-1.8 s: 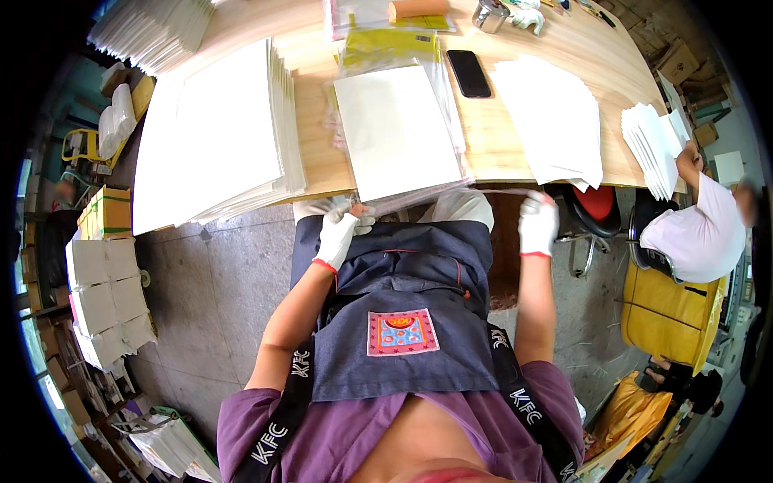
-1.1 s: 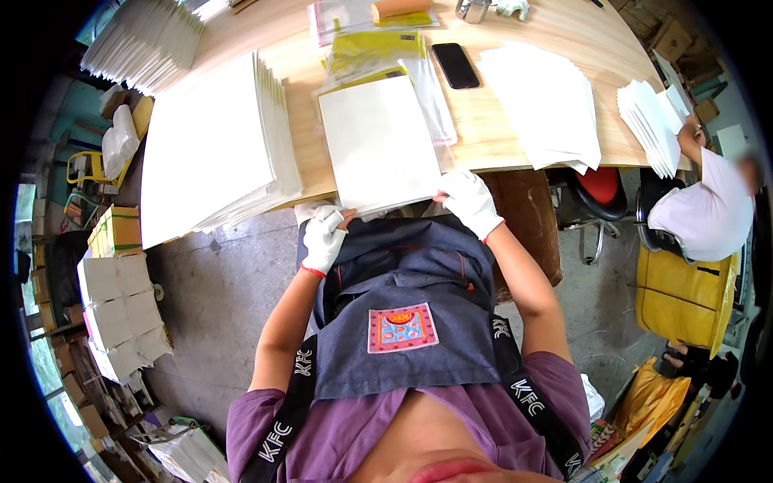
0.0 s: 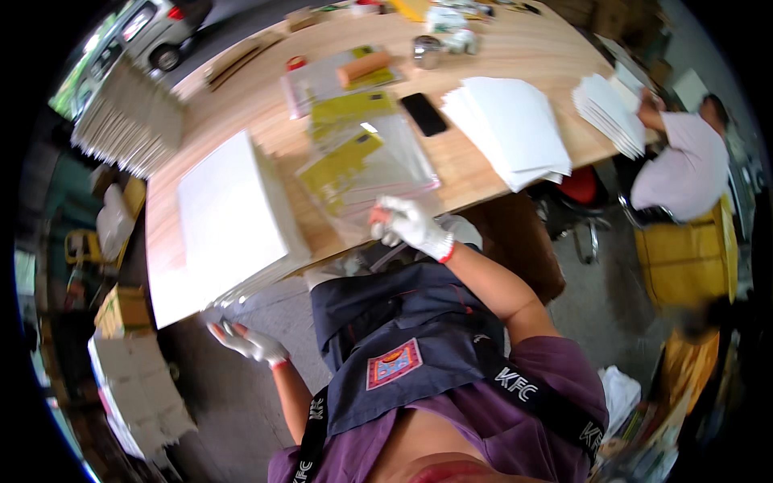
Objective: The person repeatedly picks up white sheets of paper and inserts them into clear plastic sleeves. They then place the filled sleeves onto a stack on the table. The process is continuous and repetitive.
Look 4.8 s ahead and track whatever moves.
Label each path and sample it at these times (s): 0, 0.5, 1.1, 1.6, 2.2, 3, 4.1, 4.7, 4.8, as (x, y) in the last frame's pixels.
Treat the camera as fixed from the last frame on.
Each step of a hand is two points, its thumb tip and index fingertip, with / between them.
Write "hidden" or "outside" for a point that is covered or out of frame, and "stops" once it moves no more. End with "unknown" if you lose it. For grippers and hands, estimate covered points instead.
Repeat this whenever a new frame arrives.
white paper sheet: (515, 126) (522, 126) (531, 159) (453, 234) (438, 227) (394, 205) (371, 194) (364, 209) (365, 209)
clear plastic sleeve: hidden hidden (357, 174) (358, 181) (355, 167) (387, 197) (372, 197) (364, 209) (364, 209)
left hand: (234, 325)/(212, 324) (369, 211)/(365, 188) (365, 216)/(365, 200) (345, 222)/(349, 205) (343, 225)/(352, 208) (415, 255)/(412, 248) (354, 276)/(354, 274) (347, 273)/(341, 271) (338, 270)/(337, 267)
right hand: (380, 210)/(374, 215) (516, 166)/(512, 170) (549, 200)/(545, 194) (503, 251)/(494, 250) (489, 260)/(476, 254) (432, 249)/(423, 246) (534, 286)/(541, 284) (432, 228)/(441, 226) (439, 221)/(447, 226)

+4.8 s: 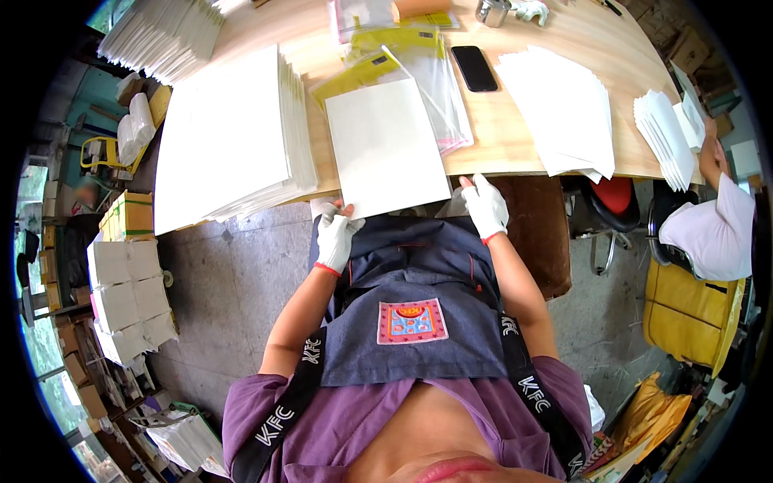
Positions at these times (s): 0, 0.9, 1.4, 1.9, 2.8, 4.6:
white paper sheet: (386, 149) (234, 128) stops
white paper sheet: (568, 107) (568, 107) (571, 109) (566, 134) (463, 197) (413, 143)
clear plastic sleeve: (386, 149) (234, 128) stops
clear plastic sleeve: hidden hidden hidden (387, 105) (391, 109) (407, 132)
left hand: (345, 205)/(344, 202) (215, 231)/(206, 221) (364, 206)/(367, 187) (386, 154)/(389, 135) (365, 158)/(370, 145) (408, 204)/(413, 198)
right hand: (462, 181)/(470, 188) (388, 139)/(382, 150) (556, 152)/(557, 142) (571, 198)/(555, 208) (521, 229)/(513, 219) (458, 203)/(450, 196)

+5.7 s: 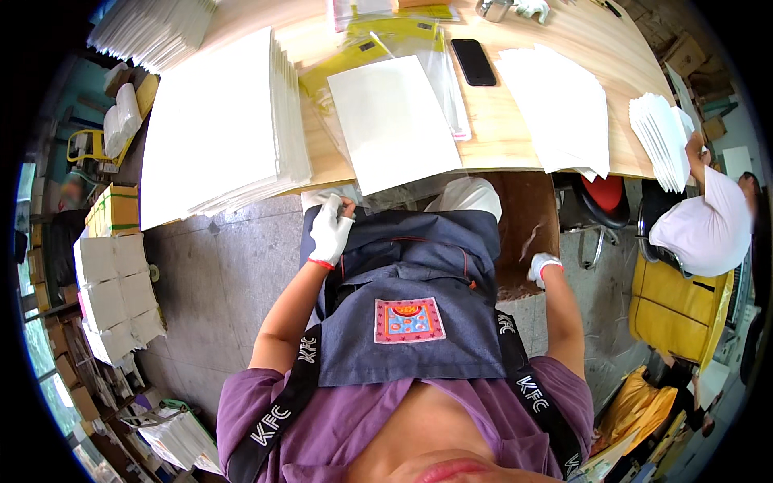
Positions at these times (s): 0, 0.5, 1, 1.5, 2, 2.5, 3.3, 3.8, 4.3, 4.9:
white paper sheet: (393, 124) (383, 139) (329, 111) (224, 116) stops
white paper sheet: (568, 109) (568, 109) (568, 109) (568, 109) (571, 108) (574, 132) (463, 203) (455, 179) (443, 176) (397, 120)
clear plastic sleeve: (393, 128) (383, 139) (329, 111) (224, 116) stops
clear plastic sleeve: hidden hidden hidden hidden hidden (389, 92) (385, 96) (391, 83) (379, 89) (398, 123)
left hand: (356, 208)/(356, 202) (352, 208)/(347, 202) (270, 198)/(264, 178) (180, 214)/(173, 202) (348, 209)/(346, 187) (380, 147)/(386, 125) (359, 149)/(366, 132) (355, 138)/(372, 123) (412, 149)/(404, 136) (399, 200)/(406, 196)
right hand: (524, 251)/(528, 250) (447, 188)/(455, 184) (409, 165)/(407, 174) (326, 138)/(333, 158) (549, 145)/(555, 138) (536, 198)/(540, 204) (522, 227)/(511, 221) (500, 225)/(494, 218) (493, 224)/(483, 220) (419, 195)/(407, 189)

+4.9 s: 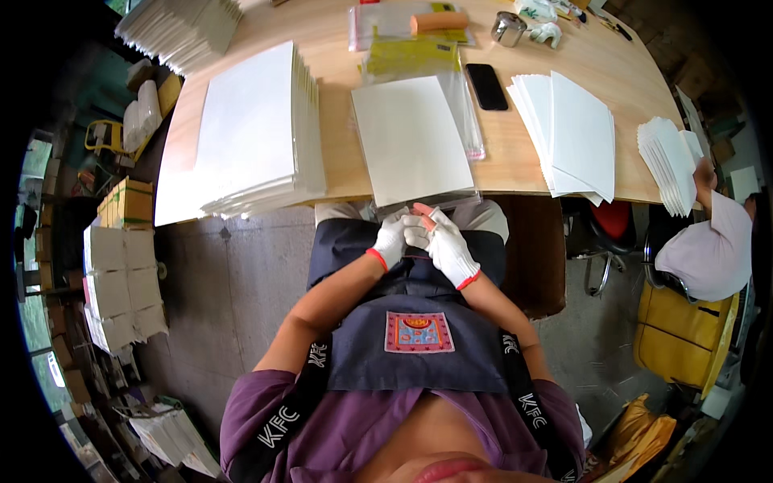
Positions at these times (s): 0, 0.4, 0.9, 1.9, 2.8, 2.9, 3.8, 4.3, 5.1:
white paper sheet: (412, 140) (411, 139) (410, 142) (380, 139) (248, 125) stops
white paper sheet: (582, 129) (582, 129) (582, 129) (582, 129) (583, 133) (581, 134) (571, 165) (495, 202) (471, 202)
clear plastic sleeve: (412, 144) (412, 144) (410, 146) (381, 139) (248, 125) stops
left hand: (409, 218)/(416, 215) (374, 212)/(380, 213) (369, 222)/(370, 214) (341, 204)/(336, 187) (397, 214)/(394, 185) (410, 193)/(409, 163) (406, 154)/(402, 129) (392, 162)/(398, 149) (384, 166)/(397, 141)
right hand: (429, 214)/(417, 208) (385, 216)/(390, 212) (536, 273)/(544, 272) (446, 191)/(436, 194) (556, 166)/(562, 155) (557, 170)/(562, 159) (590, 221)/(574, 220) (567, 234)/(553, 217) (512, 248)/(503, 246)

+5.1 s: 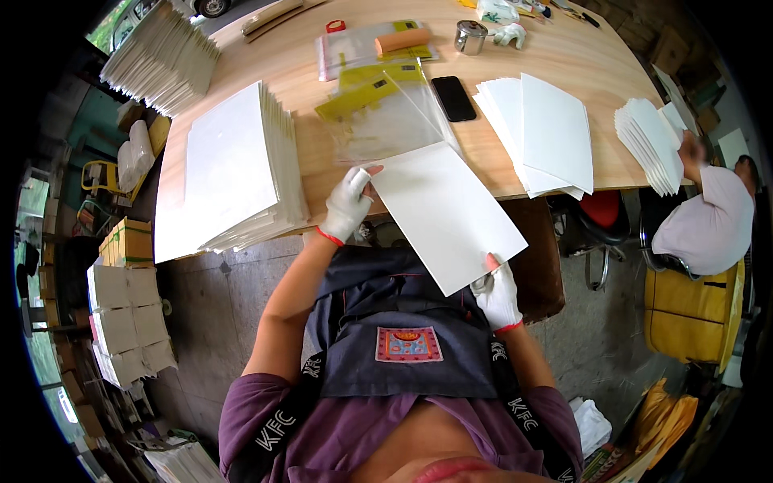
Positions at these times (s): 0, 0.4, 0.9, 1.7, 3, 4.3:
white paper sheet: (448, 215) (441, 210) (419, 215) (388, 158) (380, 173) (230, 165)
clear plastic sleeve: (380, 128) (373, 134) (372, 153) (390, 162) (381, 173) (230, 165)
left hand: (361, 190)/(370, 165) (388, 194)/(393, 188) (378, 220)/(384, 216) (363, 230)/(370, 233) (349, 236)/(347, 226) (385, 243)/(384, 217)
right hand: (494, 254)/(486, 254) (493, 247)/(483, 244) (469, 254)/(462, 252) (393, 238)/(389, 233) (439, 207)/(450, 205) (531, 166)/(535, 154)

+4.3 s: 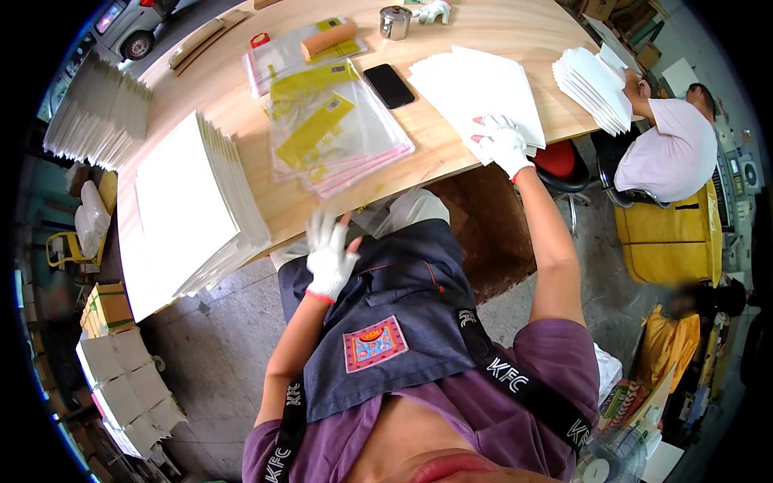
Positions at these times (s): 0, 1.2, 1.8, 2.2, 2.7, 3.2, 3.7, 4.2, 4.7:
white paper sheet: (486, 97) (488, 106) (419, 239) (414, 207) (401, 207) (354, 165) (343, 157) (344, 167) (340, 175)
clear plastic sleeve: hidden (324, 137) (321, 143) (322, 139) (331, 137) (352, 163) (345, 161) (345, 170) (340, 175)
left hand: (352, 244)/(345, 218) (333, 197)/(332, 179) (317, 204)/(317, 191) (314, 194)/(319, 183) (340, 195)/(334, 182) (378, 235)/(377, 227) (335, 237)/(342, 238) (324, 248)/(326, 246) (328, 246)/(326, 242)
right hand: (479, 135)/(480, 123) (527, 141)/(517, 146) (494, 225)/(476, 215) (477, 231)/(468, 219) (460, 240)/(451, 235) (410, 218)/(398, 211) (349, 238)/(352, 231) (516, 234)/(521, 231) (403, 207)/(410, 199)

